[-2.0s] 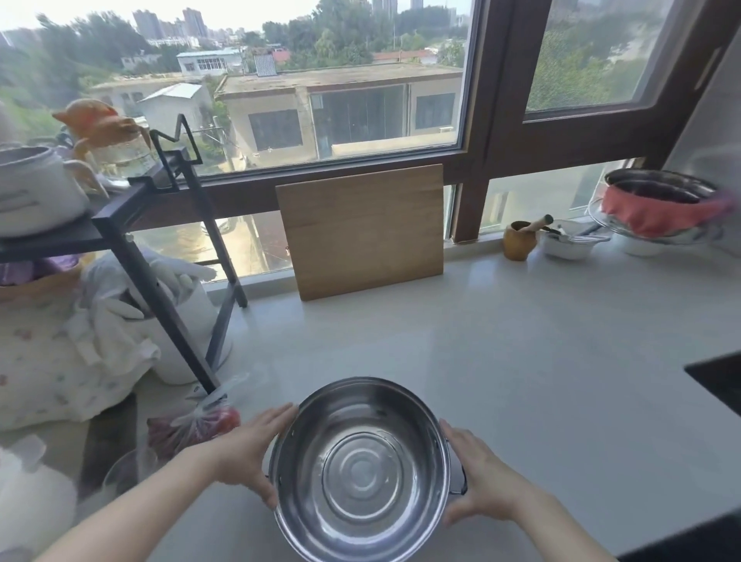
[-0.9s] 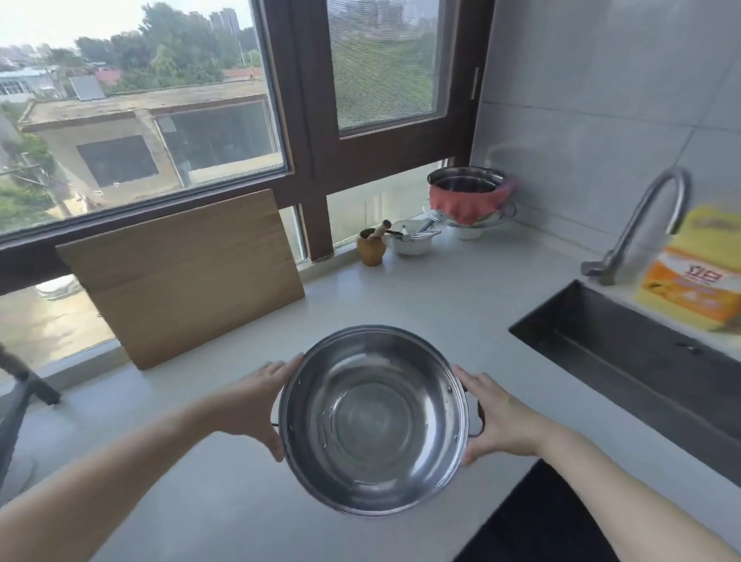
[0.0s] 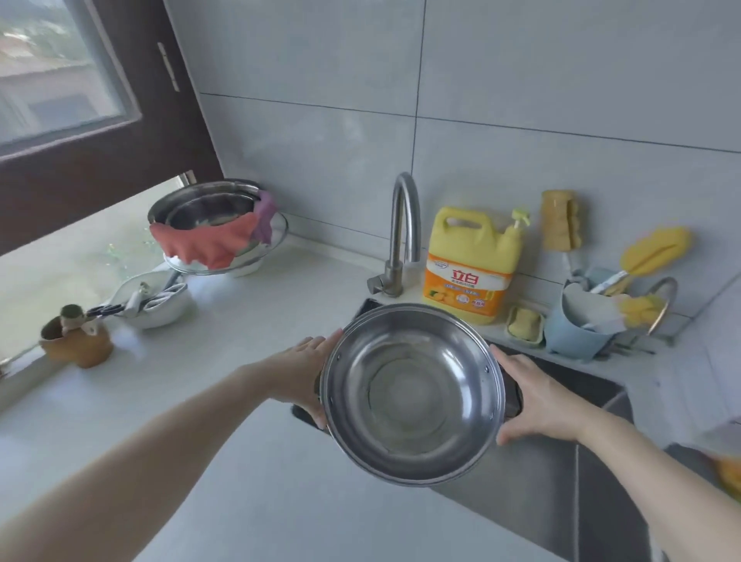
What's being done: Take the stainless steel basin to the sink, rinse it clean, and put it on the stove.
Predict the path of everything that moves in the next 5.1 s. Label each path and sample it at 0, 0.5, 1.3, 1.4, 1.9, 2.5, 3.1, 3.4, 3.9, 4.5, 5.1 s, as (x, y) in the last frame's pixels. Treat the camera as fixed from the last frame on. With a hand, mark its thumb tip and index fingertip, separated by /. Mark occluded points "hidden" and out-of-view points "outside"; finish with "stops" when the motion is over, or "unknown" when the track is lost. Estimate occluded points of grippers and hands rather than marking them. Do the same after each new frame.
stainless steel basin with black handles: (412, 394) (430, 401) (416, 414) (416, 414) (416, 411) (416, 410) (415, 414) (415, 413) (421, 396) (442, 347) (430, 320)
left hand: (333, 429)/(345, 323) (370, 421)/(380, 350) (361, 431)/(369, 369) (381, 412)/(373, 358) (379, 282)/(382, 290) (378, 284)/(386, 286) (366, 432)/(367, 372) (360, 436)/(369, 369) (362, 396)/(383, 334) (378, 387)/(376, 306) (365, 350)/(368, 255)
right hand: (494, 446)/(488, 339) (487, 441)/(486, 369) (464, 447)/(464, 386) (463, 448)/(465, 386) (461, 449)/(466, 382) (462, 448)/(465, 381) (461, 449)/(465, 386) (461, 450)/(464, 385) (480, 443)/(475, 375) (515, 362)/(492, 282) (491, 374)/(505, 288)

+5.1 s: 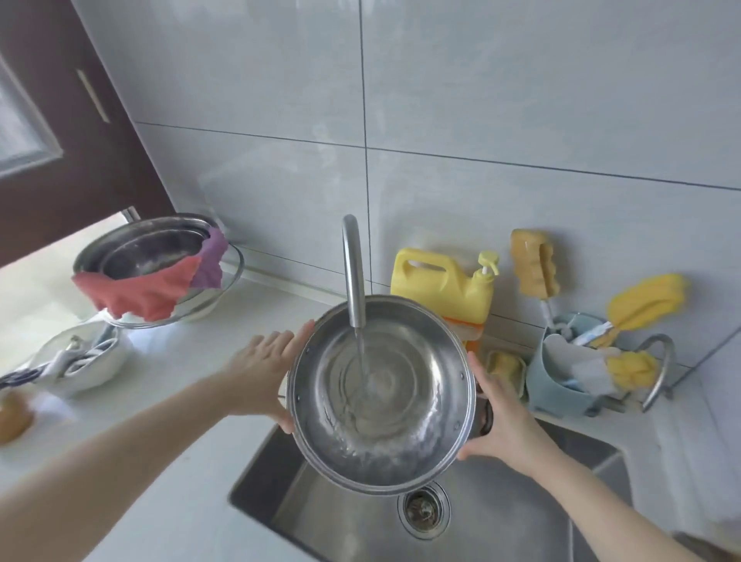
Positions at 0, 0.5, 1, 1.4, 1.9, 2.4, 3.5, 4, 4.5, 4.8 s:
stainless steel basin with black handles: (381, 394) (413, 405) (411, 413) (402, 432) (358, 412) (402, 433) (428, 393) (442, 392) (423, 454) (374, 451)
left hand: (303, 434)/(308, 314) (342, 432)/(316, 359) (341, 460)/(322, 357) (309, 449)/(343, 363) (273, 414)/(319, 317) (303, 480)/(333, 373) (348, 402)/(325, 351) (361, 407)/(337, 343) (322, 452)/(369, 376) (288, 413)/(332, 357)
right hand: (455, 459)/(470, 351) (499, 482)/(499, 377) (490, 466)/(485, 372) (488, 468)/(461, 375) (426, 484)/(440, 386) (498, 433)/(453, 346) (512, 447)/(528, 369) (530, 442)/(540, 372) (521, 489)/(483, 400) (467, 511)/(434, 425)

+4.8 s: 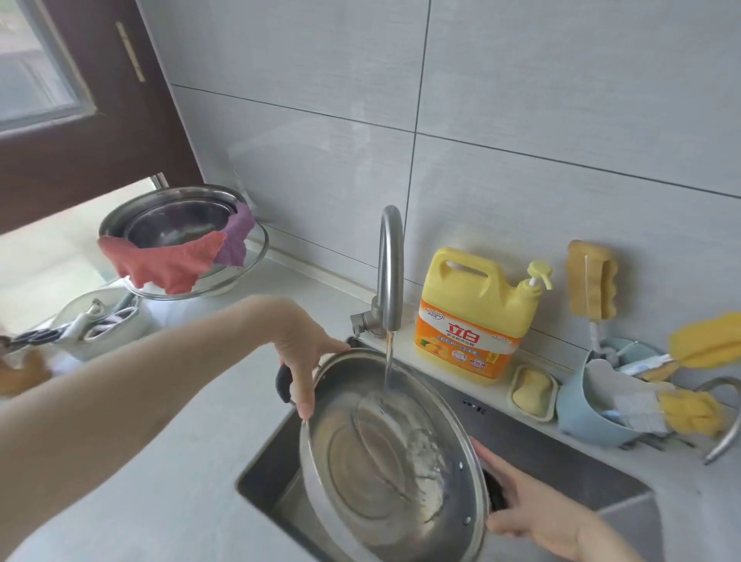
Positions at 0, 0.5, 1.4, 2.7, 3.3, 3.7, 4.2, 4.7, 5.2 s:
stainless steel basin with black handles: (394, 463) (406, 416) (425, 432) (403, 404) (393, 407) (355, 404) (467, 434) (441, 423) (348, 399)
left hand: (308, 415)/(356, 357) (329, 439)/(326, 336) (336, 435)/(358, 345) (316, 441)/(315, 354) (313, 437)/(302, 358) (276, 425)/(260, 365) (366, 447)/(368, 370) (346, 450)/(346, 361) (273, 424)/(254, 371)
right hand: (487, 539)/(457, 441) (489, 463)/(495, 366) (499, 535)/(520, 424) (490, 479)/(490, 382) (484, 477)/(481, 382) (447, 454)/(441, 374) (561, 491)/(570, 420) (545, 521)/(544, 398) (443, 447)/(435, 359)

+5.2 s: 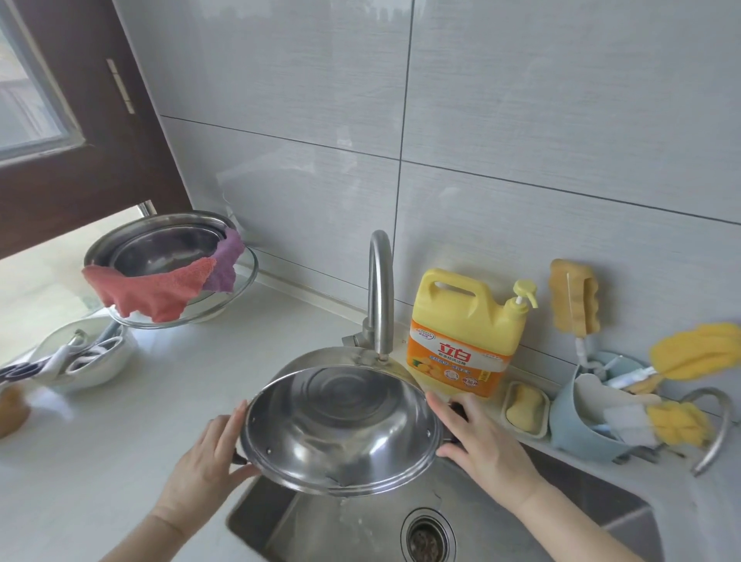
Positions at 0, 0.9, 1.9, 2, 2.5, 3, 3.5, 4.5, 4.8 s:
stainless steel basin with black handles: (342, 425) (432, 432) (470, 451) (499, 458) (472, 453) (346, 436) (394, 433) (338, 429) (390, 435)
left hand: (265, 455)/(245, 400) (338, 471)/(337, 375) (375, 455)/(369, 375) (393, 452)/(392, 378) (368, 469)/(370, 376) (263, 465)/(251, 393) (310, 449)/(294, 377) (259, 465)/(241, 386) (302, 468)/(293, 386)
right hand: (439, 471)/(428, 381) (525, 511)/(521, 405) (553, 518)/(573, 427) (603, 519)/(600, 447) (562, 518)/(579, 431) (444, 479)/(438, 396) (489, 502)/(480, 400) (436, 475)/(427, 391) (487, 509)/(477, 407)

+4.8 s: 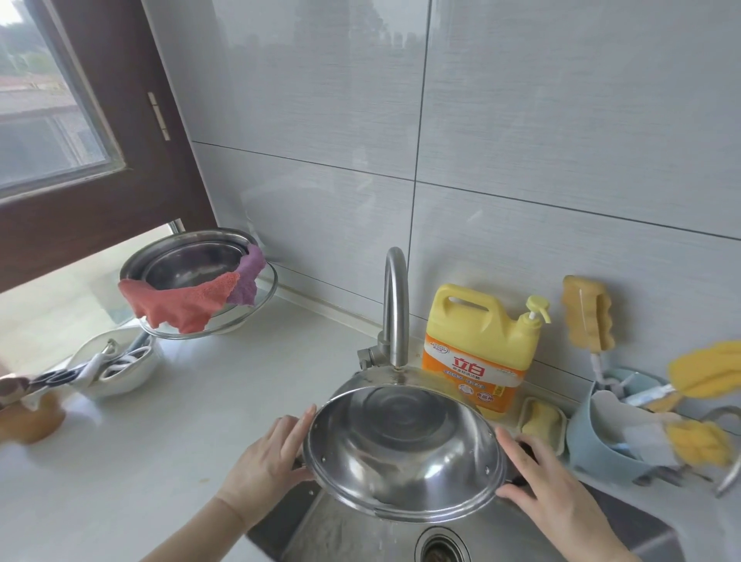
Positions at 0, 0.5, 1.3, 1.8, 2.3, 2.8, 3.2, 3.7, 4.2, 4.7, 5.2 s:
stainless steel basin with black handles: (405, 447) (506, 464) (431, 506) (392, 442) (448, 486) (412, 433) (430, 483) (439, 458) (448, 460) (392, 438) (444, 445)
left hand: (319, 477)/(312, 396) (401, 471)/(407, 389) (320, 474)/(374, 408) (298, 434)/(350, 342) (327, 480)/(376, 398) (314, 429)/(363, 336) (321, 477)/(369, 388) (356, 464)/(364, 379) (352, 463)/(347, 395) (304, 489)/(297, 400) (353, 456)/(340, 394)
right hand: (502, 526)/(491, 420) (607, 513)/(609, 437) (537, 542)/(496, 453) (472, 509)/(481, 413) (567, 521)/(511, 419) (483, 517)/(500, 408) (538, 525)/(503, 409) (520, 531)/(534, 439) (542, 552)/(545, 453) (490, 504)/(481, 414) (551, 497)/(550, 439)

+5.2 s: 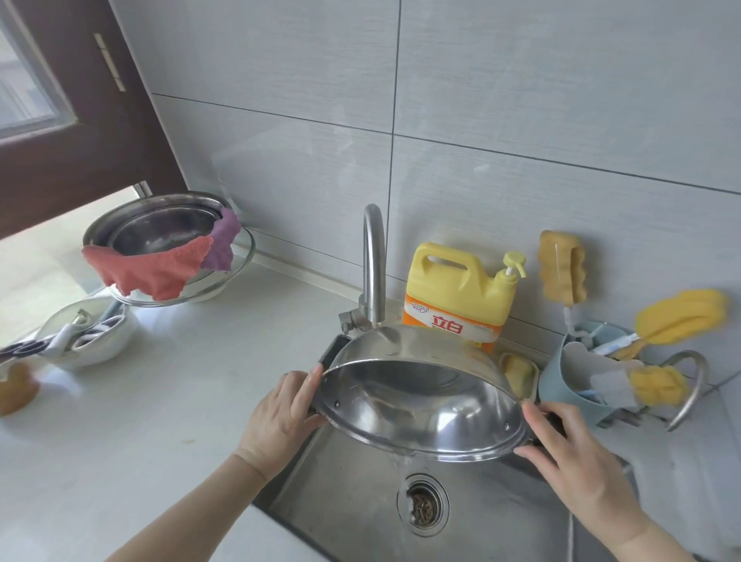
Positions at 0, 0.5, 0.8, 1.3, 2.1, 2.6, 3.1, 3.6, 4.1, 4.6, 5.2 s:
stainless steel basin with black handles: (420, 395) (468, 377) (471, 385) (481, 440) (458, 515) (457, 515) (459, 513) (458, 514) (457, 512) (448, 513) (478, 471)
left hand: (333, 410)/(318, 351) (356, 387)/(347, 337) (361, 394)/(353, 344) (386, 456)/(396, 365) (385, 502)/(416, 430) (386, 481)/(383, 433) (357, 328)/(354, 335) (374, 344)/(346, 324) (381, 517)/(401, 439) (376, 507)/(397, 432) (385, 485)/(397, 379)
right hand: (520, 437)/(520, 385) (582, 430)/(594, 381) (588, 444)/(605, 391) (577, 517)/(582, 426) (524, 560)/(531, 485) (527, 559)/(529, 492) outside/(530, 491) outside/(528, 494) outside/(528, 495) outside/(520, 491) (566, 551)/(596, 452)

